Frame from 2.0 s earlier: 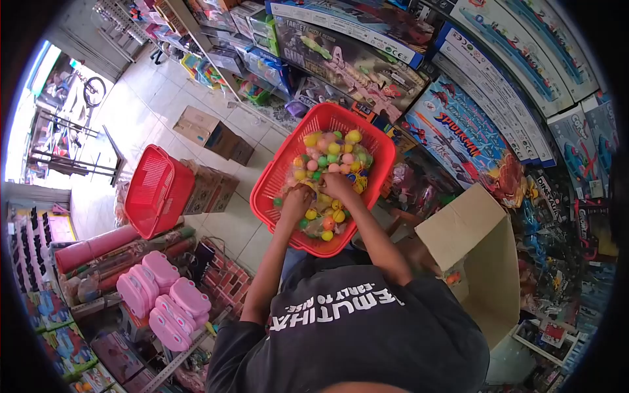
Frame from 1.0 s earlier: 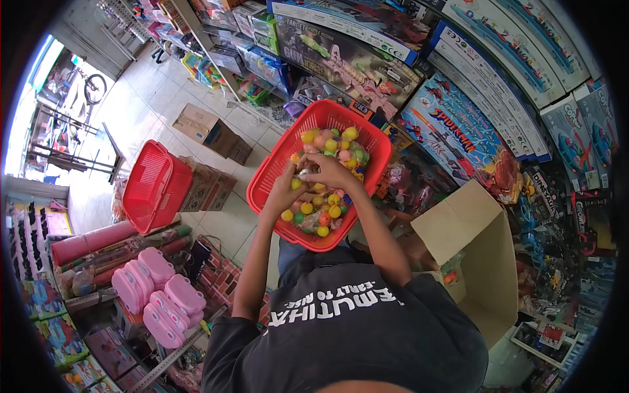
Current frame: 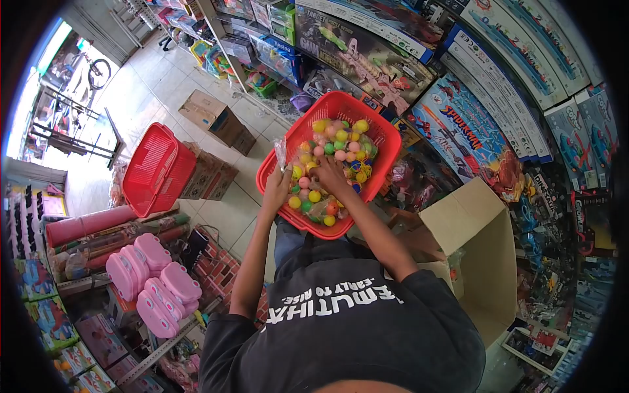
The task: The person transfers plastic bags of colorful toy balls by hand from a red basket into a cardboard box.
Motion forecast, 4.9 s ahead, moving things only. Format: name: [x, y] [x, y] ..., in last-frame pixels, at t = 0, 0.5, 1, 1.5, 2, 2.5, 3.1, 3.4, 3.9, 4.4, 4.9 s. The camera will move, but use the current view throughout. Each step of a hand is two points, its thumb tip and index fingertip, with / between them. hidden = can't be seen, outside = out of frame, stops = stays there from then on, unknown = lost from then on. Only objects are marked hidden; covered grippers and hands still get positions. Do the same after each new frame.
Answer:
clear bag of yellow balls: [293, 169] [291, 170] [288, 165] [308, 197] [356, 270] [394, 333] [458, 331] [493, 306] [482, 282] [471, 276] [472, 272]
clear bag of yellow balls: [323, 181] [319, 172] [323, 174] [319, 217] [363, 298] [398, 361] [457, 370] [493, 349] [475, 313] [461, 292] [461, 287]
left hand: [290, 167]/[288, 166] [287, 166]/[289, 164] [274, 158]/[286, 159] [308, 189]/[315, 194] [363, 269]/[366, 267] [401, 334]/[401, 330] [463, 330]/[460, 327] [500, 304]/[495, 303] [489, 281]/[484, 281] [476, 275]/[472, 274] [479, 269]/[475, 269]
right hand: [318, 177]/[313, 177] [322, 174]/[322, 166] [322, 177]/[331, 174] [324, 219]/[336, 207] [359, 296]/[368, 289] [389, 353]/[397, 349] [444, 362]/[448, 364] [479, 345]/[485, 342] [466, 308]/[468, 303] [449, 289]/[453, 285] [447, 282]/[454, 275]

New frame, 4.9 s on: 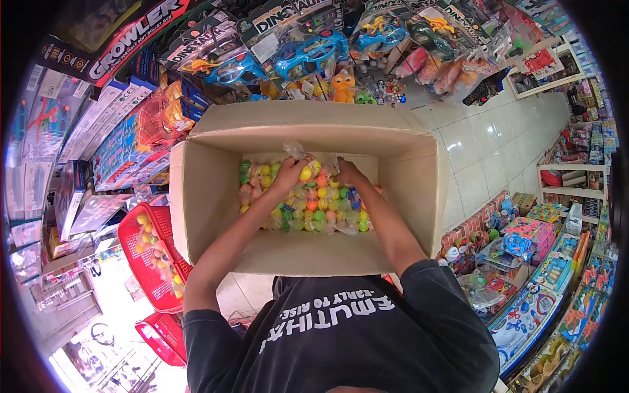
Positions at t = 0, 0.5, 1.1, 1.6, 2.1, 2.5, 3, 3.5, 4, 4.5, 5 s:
clear bag of yellow balls: [308, 169] [317, 171] [333, 171] [351, 176] [348, 175] [339, 180] stops
left hand: [308, 159]/[312, 159] [319, 161]/[325, 164] [333, 161]/[334, 162] [340, 163]/[341, 157] [337, 186]/[343, 176] [327, 183]/[332, 175] [324, 185]/[331, 171] [324, 186]/[332, 169] [304, 189]/[313, 171] [256, 296]/[261, 277] [311, 276]/[314, 267]
right hand: [334, 181]/[337, 163] [332, 184]/[336, 170] [343, 172]/[341, 160] [357, 181]/[358, 174] [354, 173]/[358, 169] [343, 180]/[347, 176] [343, 184]/[346, 173] [341, 183]/[345, 174] [353, 185]/[354, 171] [375, 280]/[366, 269] [332, 289]/[328, 288]

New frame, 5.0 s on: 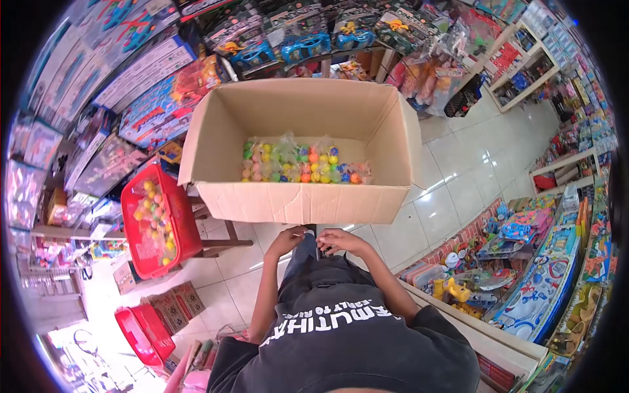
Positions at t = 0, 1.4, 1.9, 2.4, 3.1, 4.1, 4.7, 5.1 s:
clear bag of blue and yellow balls: hidden hidden hidden [163, 231] [151, 228] [124, 259] [128, 262] [130, 262]
clear bag of yellow patterned balls: hidden hidden hidden hidden hidden [149, 228] [149, 231] [137, 237]
left hand: [303, 238]/[306, 232] [219, 308]/[218, 303] [153, 285]/[153, 279] [158, 246]/[153, 239] [153, 242]/[144, 226] [118, 250]/[125, 252] [121, 255]/[128, 256] [123, 255]/[130, 254]
right hand: [322, 239]/[319, 242] [231, 285]/[236, 281] [153, 264]/[155, 264] [166, 233]/[160, 230] [149, 227]/[148, 224] [150, 233]/[150, 228] [151, 237]/[149, 230] [137, 236]/[138, 230]

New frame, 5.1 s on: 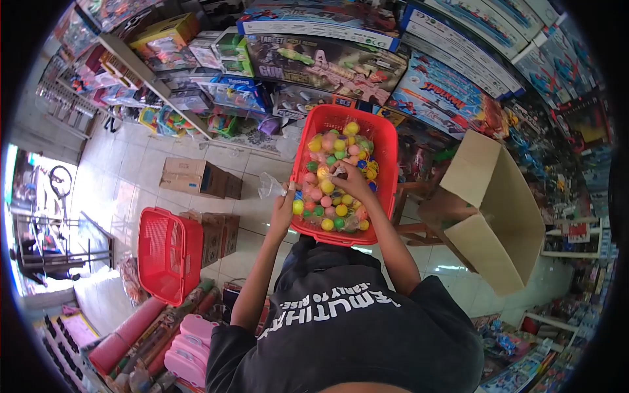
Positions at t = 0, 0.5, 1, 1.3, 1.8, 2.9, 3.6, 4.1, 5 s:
clear bag of blue and yellow balls: [295, 200] [308, 212] [365, 234] [414, 258] [465, 286] [524, 224] [500, 222] [498, 223] [492, 224]
clear bag of yellow patterned balls: [327, 180] [331, 213] [384, 242] [427, 263] [468, 293] [519, 246] [482, 232] [479, 232] [490, 237]
left hand: [291, 186]/[299, 191] [303, 194]/[319, 191] [379, 235]/[382, 225] [427, 261]/[427, 252] [472, 290]/[473, 284] [531, 214]/[529, 222] [509, 216]/[500, 223] [508, 220]/[499, 222] [499, 223]/[493, 225]
right hand: [331, 179]/[334, 173] [334, 213]/[344, 211] [385, 253]/[392, 246] [433, 267]/[437, 256] [472, 298]/[472, 290] [525, 244]/[525, 243] [487, 231]/[486, 227] [483, 227]/[483, 227] [496, 227]/[493, 224]

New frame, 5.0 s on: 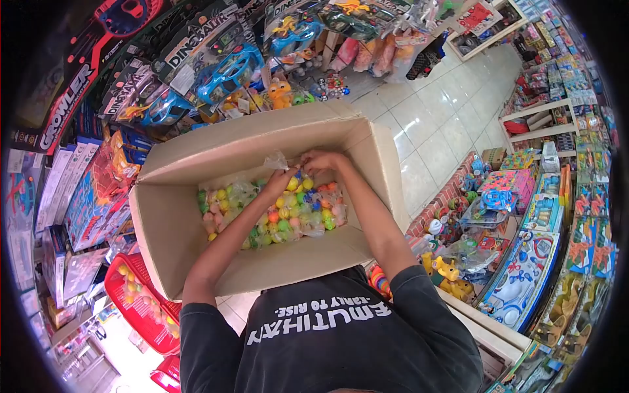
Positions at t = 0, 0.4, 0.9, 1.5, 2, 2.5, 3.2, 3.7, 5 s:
clear bag of blue and yellow balls: [293, 179] [307, 176] [315, 178] [309, 178] [312, 180] [312, 178] [304, 193] [304, 193] hidden
left hand: [298, 170]/[299, 172] [310, 165]/[310, 157] [309, 178]/[309, 168] [303, 198]/[304, 183] [310, 197]/[315, 181] [306, 196]/[311, 183] [285, 247]/[289, 231] [280, 313]/[288, 303] [201, 356]/[202, 350]
right hand: [304, 172]/[303, 167] [306, 176]/[303, 164] [318, 181]/[321, 173] [321, 177]/[321, 164] [318, 178]/[319, 165] [321, 178]/[320, 161] [320, 207]/[313, 196] [317, 317]/[314, 311] [213, 331]/[216, 329]

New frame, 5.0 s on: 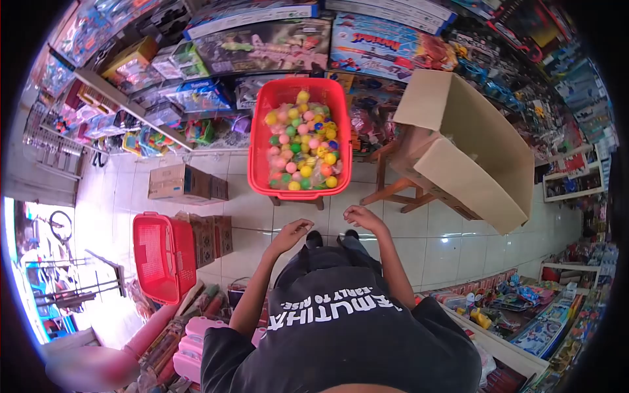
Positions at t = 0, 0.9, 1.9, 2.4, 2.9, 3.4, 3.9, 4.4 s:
clear bag of orange balls: hidden [323, 164] [315, 152] [307, 149] [294, 151] [275, 151] [266, 152] [262, 160]
left hand: [308, 228]/[311, 225] [302, 173]/[299, 168] [295, 161]/[292, 156] [312, 160]/[298, 140] [295, 160]/[287, 149] [276, 152]/[273, 150] [266, 150]/[266, 147] [260, 156]/[256, 149]
right hand: [346, 215]/[345, 217] [324, 167]/[323, 164] [319, 160]/[313, 146] [315, 155]/[304, 141] [310, 153]/[300, 141] [313, 161]/[312, 160] [317, 159]/[319, 151] [316, 188]/[311, 179]

